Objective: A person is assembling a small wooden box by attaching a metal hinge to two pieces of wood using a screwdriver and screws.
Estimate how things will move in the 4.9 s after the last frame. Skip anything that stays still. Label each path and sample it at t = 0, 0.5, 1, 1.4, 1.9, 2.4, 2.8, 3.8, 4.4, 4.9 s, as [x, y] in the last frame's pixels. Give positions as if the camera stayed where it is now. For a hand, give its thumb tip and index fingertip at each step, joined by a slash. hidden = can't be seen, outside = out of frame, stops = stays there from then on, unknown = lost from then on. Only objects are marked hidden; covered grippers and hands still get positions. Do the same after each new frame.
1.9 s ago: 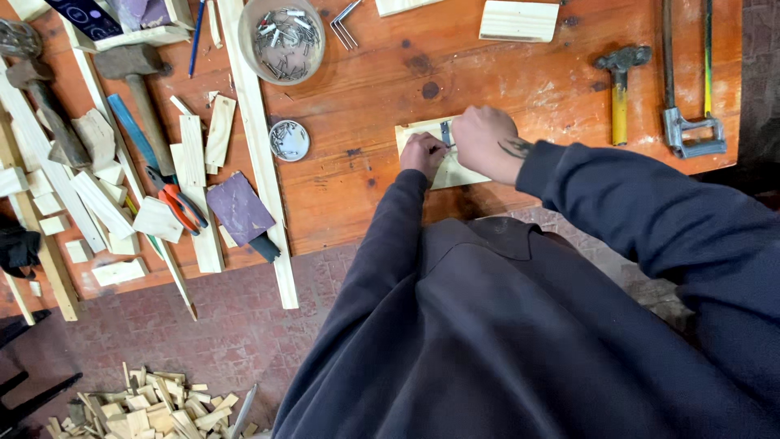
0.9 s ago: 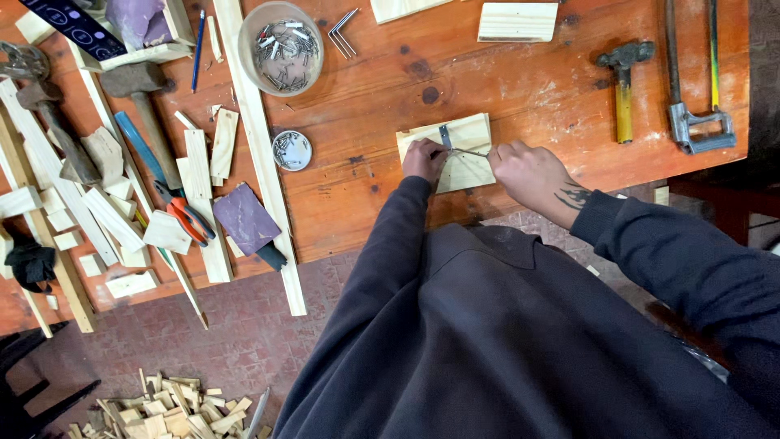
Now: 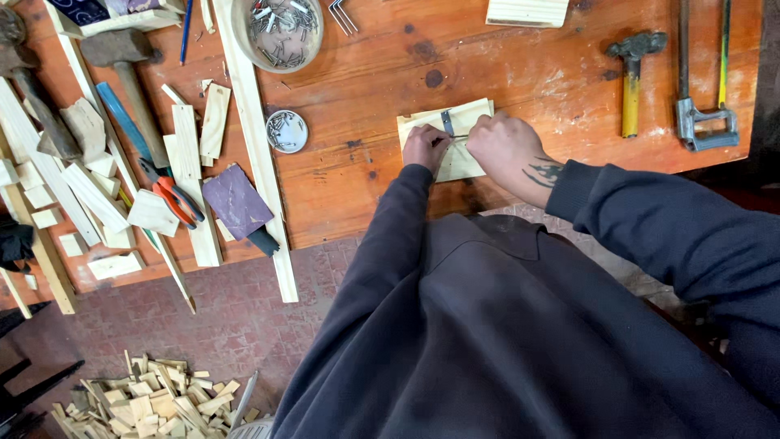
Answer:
right hand: [487, 135]/[487, 144] [477, 148]/[478, 160] [473, 151]/[473, 163] [468, 137]/[467, 153] [461, 133]/[462, 132] [452, 131]/[470, 137] [459, 151]/[452, 131] [457, 136]/[468, 150] [483, 154]/[493, 154] [487, 148]/[490, 153]

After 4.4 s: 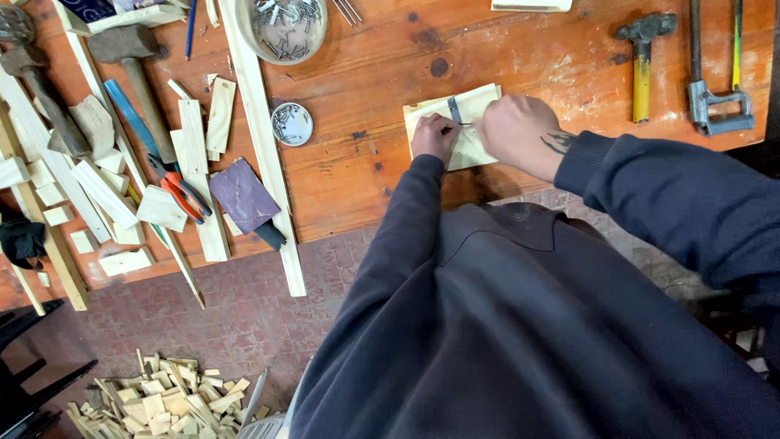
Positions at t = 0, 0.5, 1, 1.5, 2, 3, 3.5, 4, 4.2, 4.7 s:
screwdriver with black and green handle: [473, 124] [474, 124] [472, 121] [471, 126] [490, 119] [473, 131] [474, 127] [497, 116] [500, 114] [490, 123]
wooden piece with metal bracket: [453, 111] [453, 110] [450, 111] [451, 112] [451, 110] [449, 115] [449, 109] [458, 125] [459, 128] [456, 147]
left hand: [458, 128]/[456, 127] [458, 128]/[454, 127] [458, 127]/[455, 129] [455, 130]/[454, 131] [455, 127]/[454, 130] [441, 122]/[430, 106] [442, 119]/[430, 107] [449, 162]/[441, 148] [438, 128]/[434, 94] [451, 144]/[448, 134]
right hand: [489, 135]/[499, 135] [492, 129]/[496, 133] [510, 108]/[504, 126] [500, 131]/[496, 138] [518, 131]/[516, 148] [490, 140]/[490, 147] [496, 140]/[499, 141] [518, 119]/[518, 126] [524, 120]/[522, 122] [511, 128]/[509, 135]

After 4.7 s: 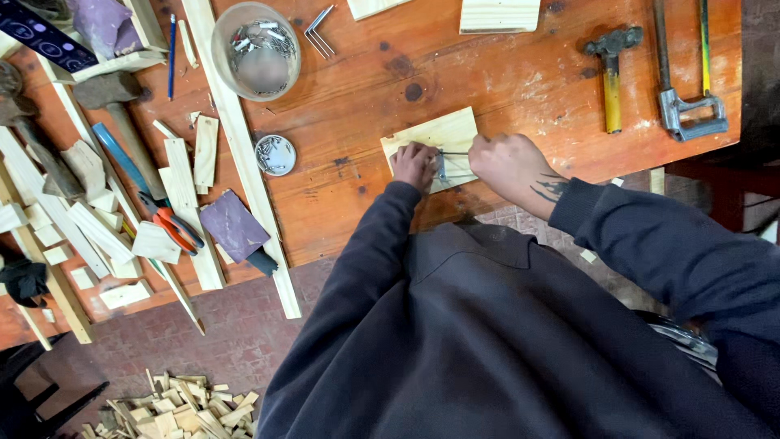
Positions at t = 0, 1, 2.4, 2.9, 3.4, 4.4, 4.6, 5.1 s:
screwdriver with black and green handle: [466, 154] [465, 153] [451, 168] [533, 148] [511, 118] stops
left hand: [436, 163]/[433, 154] [440, 163]/[438, 161] [438, 160]/[433, 162] [435, 164]/[428, 144] [430, 175]/[414, 155] [456, 189]/[422, 166] [423, 183]/[415, 134] [416, 186]/[397, 152]
right hand: [488, 155]/[486, 162] [485, 166]/[492, 173] [462, 188]/[465, 195] [538, 156]/[542, 165] [473, 174]/[478, 140] [458, 160]/[461, 132] [462, 183]/[466, 146] [454, 161]/[443, 145]

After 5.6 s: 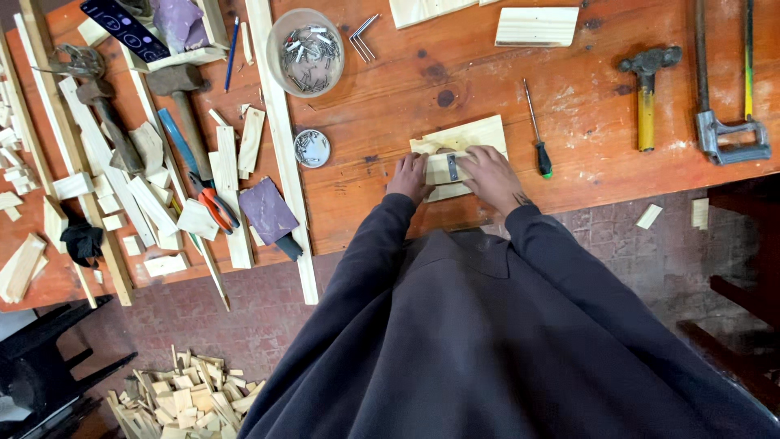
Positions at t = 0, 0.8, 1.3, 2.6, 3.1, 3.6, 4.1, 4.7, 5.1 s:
small screw: hidden hidden hidden [459, 205] [447, 165] stops
left hand: [432, 188]/[425, 155] [433, 189]/[443, 157] [313, 161]/[313, 158] [461, 211]/[458, 207] [444, 174]/[441, 167] [446, 172]/[444, 165] stops
right hand: [464, 182]/[458, 163] [461, 180]/[457, 161] [450, 195]/[455, 191] [463, 213]/[459, 209] [459, 167]/[457, 169] [454, 166]/[455, 164] [449, 167]/[451, 166] [498, 148]/[502, 151] [548, 147]/[559, 148]

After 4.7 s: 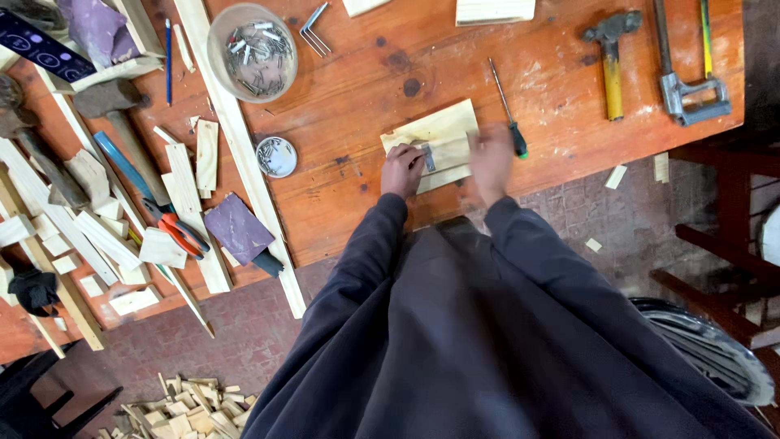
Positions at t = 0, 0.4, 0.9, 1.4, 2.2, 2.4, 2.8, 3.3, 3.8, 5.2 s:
screwdriver with black and green handle: [508, 112] [520, 108] [457, 167] [452, 166] [439, 160] [450, 165] [444, 165] [438, 161] [441, 161] [426, 164]
right hand: [475, 133]/[479, 135] [524, 125]/[535, 125] [466, 180]/[469, 170] [470, 179]/[471, 177] [442, 157]/[460, 162] [462, 183]/[458, 163] [451, 175]/[468, 179] [449, 166]/[458, 168] [453, 170]/[461, 168] [444, 170]/[444, 169]

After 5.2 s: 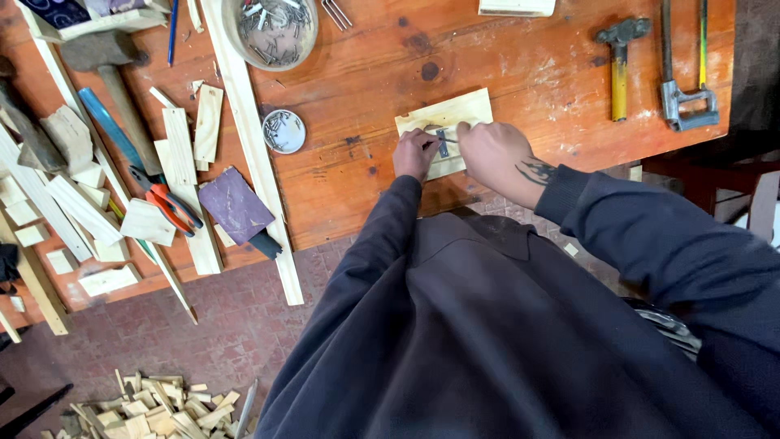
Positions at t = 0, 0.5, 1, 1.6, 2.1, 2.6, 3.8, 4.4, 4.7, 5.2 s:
screwdriver with black and green handle: [456, 141] [452, 138] [446, 144] [459, 149] [446, 143] [445, 143] [541, 114] [548, 104] [544, 112] [544, 112]
wooden piece with metal bracket: [442, 144] [442, 142] [440, 143] [442, 143] [443, 142] [442, 140] [439, 131] [356, 127] stops
plain pale wooden block: [517, 6] [517, 6] [517, 6] [517, 6] [517, 6] [517, 6] [517, 6] [517, 6] [517, 6] [502, 12]
left hand: [438, 145]/[437, 142] [438, 145]/[436, 141] [437, 146]/[434, 144] [438, 147]/[436, 144] [439, 148]/[437, 143] [441, 145]/[438, 142] [429, 163]/[405, 132] [368, 153]/[332, 145] [375, 162]/[348, 158] [433, 202]/[421, 187]
right hand: [474, 149]/[475, 147] [469, 141]/[473, 147] [467, 150]/[465, 158] [479, 157]/[479, 168] [460, 159]/[461, 165] [462, 142]/[462, 148] [541, 148]/[552, 136] [543, 137]/[552, 119] [548, 73]/[559, 49] [531, 34]/outside

